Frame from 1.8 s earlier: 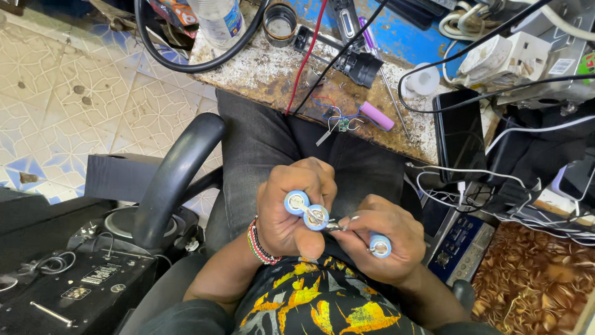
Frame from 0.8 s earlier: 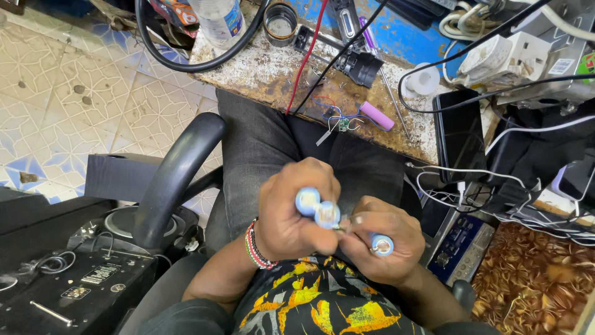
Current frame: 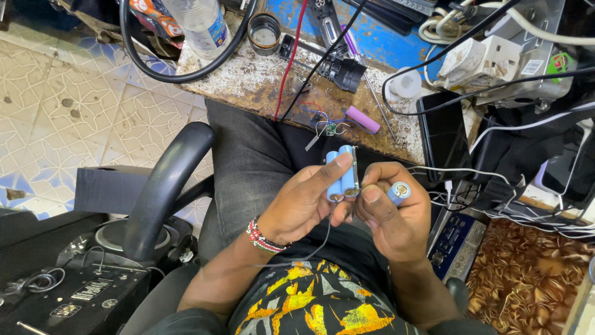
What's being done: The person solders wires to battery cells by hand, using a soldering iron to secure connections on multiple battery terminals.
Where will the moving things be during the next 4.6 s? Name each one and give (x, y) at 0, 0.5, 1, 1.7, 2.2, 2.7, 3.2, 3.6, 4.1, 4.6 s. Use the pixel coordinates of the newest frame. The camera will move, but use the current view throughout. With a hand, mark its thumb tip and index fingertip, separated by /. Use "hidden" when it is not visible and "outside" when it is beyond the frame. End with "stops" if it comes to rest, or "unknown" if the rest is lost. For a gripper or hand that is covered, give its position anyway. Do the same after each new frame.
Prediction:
blue two-cell battery pack: (341, 173) (330, 165) (335, 169) (199, 115) outside hidden hidden hidden hidden hidden
single blue battery cell: (397, 194) (400, 200) (402, 210) (387, 177) (356, 169) (364, 164) (263, 142) (272, 137) (115, 253) (8, 333)
red multimeter probe with lead: hidden hidden hidden hidden hidden hidden hidden hidden (290, 199) (316, 223)
left hand: (347, 164)/(358, 197) (339, 155)/(343, 200) (342, 160)/(348, 205) (183, 115)/(238, 146) outside unknown
right hand: (368, 194)/(364, 188) (357, 196)/(362, 186) (355, 198)/(363, 190) (364, 175)/(359, 170) (357, 179)/(343, 147) (358, 177)/(357, 158) (280, 174)/(286, 138) (297, 192)/(293, 177) (277, 205)/(264, 204) (299, 220)/(299, 226)

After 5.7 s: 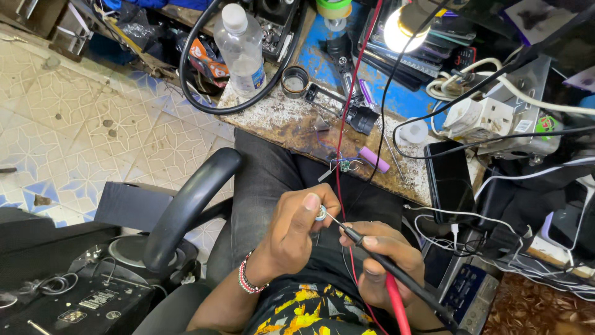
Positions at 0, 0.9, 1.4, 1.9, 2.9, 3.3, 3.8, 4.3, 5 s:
single blue battery cell: (320, 213) (319, 217) (321, 219) (319, 223) hidden hidden hidden hidden (264, 181)
red multimeter probe with lead: (395, 298) (382, 304) (370, 303) (367, 303) (344, 258) (348, 259) (344, 264) (334, 248) (359, 253)
black multimeter probe with lead: (389, 265) (372, 265) (367, 271) (363, 270) (261, 174) (256, 160) (250, 161) (244, 159) (275, 205)
left hand: (317, 202)/(326, 232) (313, 212)/(328, 235) (317, 208)/(331, 236) (317, 207)/(328, 239) (275, 165)/(271, 185) (280, 160)/(271, 181) (273, 167)/(267, 182) (270, 164)/(265, 180) (269, 172)/(273, 196)
right hand: (374, 271)/(369, 246) (360, 271)/(360, 251) (349, 269)/(352, 253) (345, 270)/(349, 252) (343, 283)/(330, 245) (318, 246)/(316, 229) (318, 248)/(305, 232) (317, 247)/(305, 229) (351, 266)/(338, 230)

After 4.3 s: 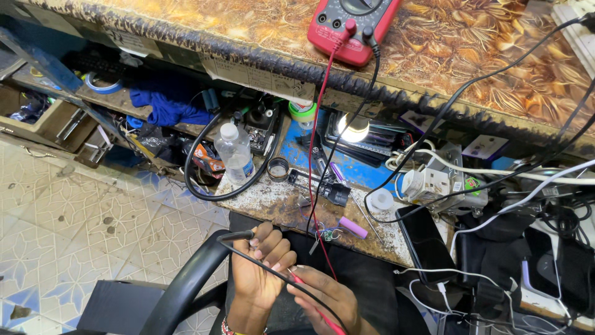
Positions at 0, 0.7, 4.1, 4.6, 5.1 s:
single blue battery cell: hidden (253, 250) (281, 234) (267, 243) (317, 284)
red multimeter probe with lead: (321, 312) (340, 305) (308, 314) stops
black multimeter probe with lead: (237, 235) (265, 276) (273, 307) (273, 307) hidden
left hand: (258, 236)/(254, 251) (257, 242)/(261, 264) (292, 235)/(295, 243) (264, 233)/(276, 238) (334, 297)/(340, 299)
right hand: (303, 309)/(291, 292) (329, 318)/(318, 288) unknown

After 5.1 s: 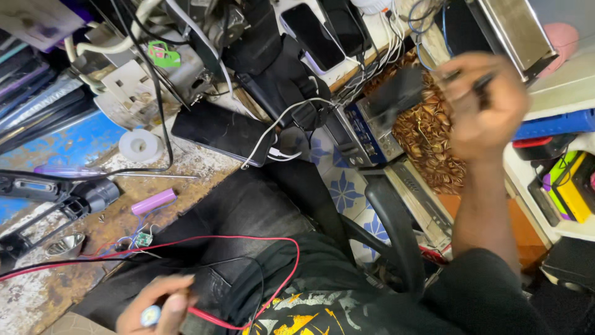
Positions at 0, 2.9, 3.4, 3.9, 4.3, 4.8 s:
single blue battery cell: (151, 316) hidden hidden (228, 308) outside hidden
black power adapter with cable: (397, 93) hidden hidden (259, 276) (304, 265) (340, 248)
translucent white plastic piece: hidden (423, 92) (544, 15) (541, 27) stops
right hand: (462, 83)/(452, 95) (428, 95)/(425, 94) (569, 9)/(560, 15) (269, 330)/(223, 292) (305, 300)/(283, 266) (342, 287)/(313, 253)

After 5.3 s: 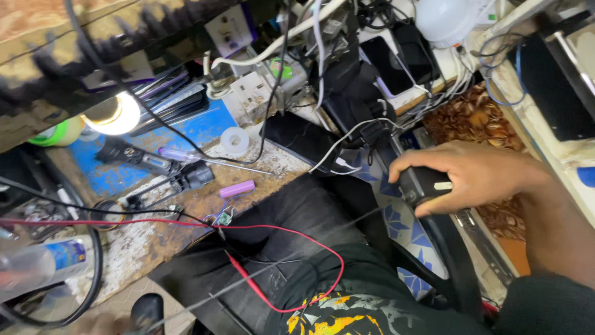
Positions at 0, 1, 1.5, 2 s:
single blue battery cell: hidden (221, 314) (244, 334) (274, 298)
black power adapter with cable: (423, 185) (317, 301) (326, 290) (335, 280)
right hand: (422, 223)/(399, 192) (309, 283)/(303, 292) (299, 273)/(308, 283) (305, 254)/(328, 278)

